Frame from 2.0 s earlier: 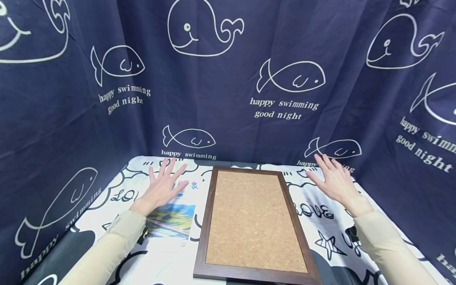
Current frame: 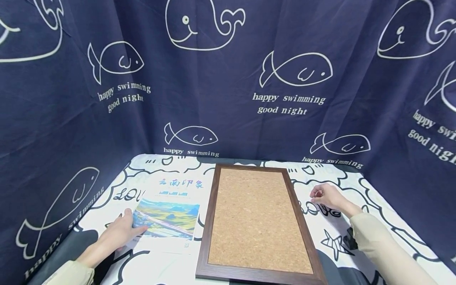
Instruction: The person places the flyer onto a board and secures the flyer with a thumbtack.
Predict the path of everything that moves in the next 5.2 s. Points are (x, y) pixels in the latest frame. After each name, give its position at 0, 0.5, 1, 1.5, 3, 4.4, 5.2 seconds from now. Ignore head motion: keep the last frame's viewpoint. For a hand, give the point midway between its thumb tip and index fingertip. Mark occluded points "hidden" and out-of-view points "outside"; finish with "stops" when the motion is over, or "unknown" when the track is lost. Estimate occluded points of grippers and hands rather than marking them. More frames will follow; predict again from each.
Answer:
landscape travel flyer: (171, 207) (172, 206) (173, 206) (173, 195) (233, 193) (256, 209) (257, 209)
small thumbtack: (311, 198) (313, 199) (312, 198) (313, 198) (314, 198) (313, 195) (296, 179)
left hand: (140, 222) (136, 220) (137, 216) (137, 211) (205, 200) (233, 208) (239, 220)
right hand: (317, 201) (319, 201) (318, 201) (318, 201) (319, 199) (318, 194) (302, 180)

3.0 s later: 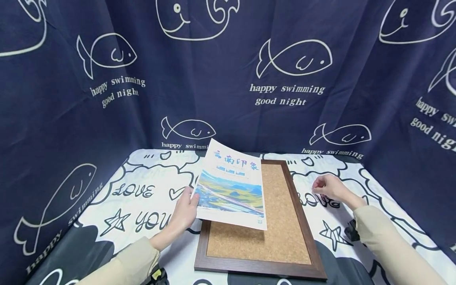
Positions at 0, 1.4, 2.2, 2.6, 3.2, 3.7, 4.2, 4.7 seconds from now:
landscape travel flyer: (232, 187) (254, 202) stops
small thumbtack: (313, 191) (312, 188) (295, 173) (275, 166) (257, 168) (251, 169) stops
left hand: (202, 195) (230, 203) (237, 214) stops
right hand: (319, 191) (318, 187) (301, 173) (281, 166) (262, 167) (256, 168) stops

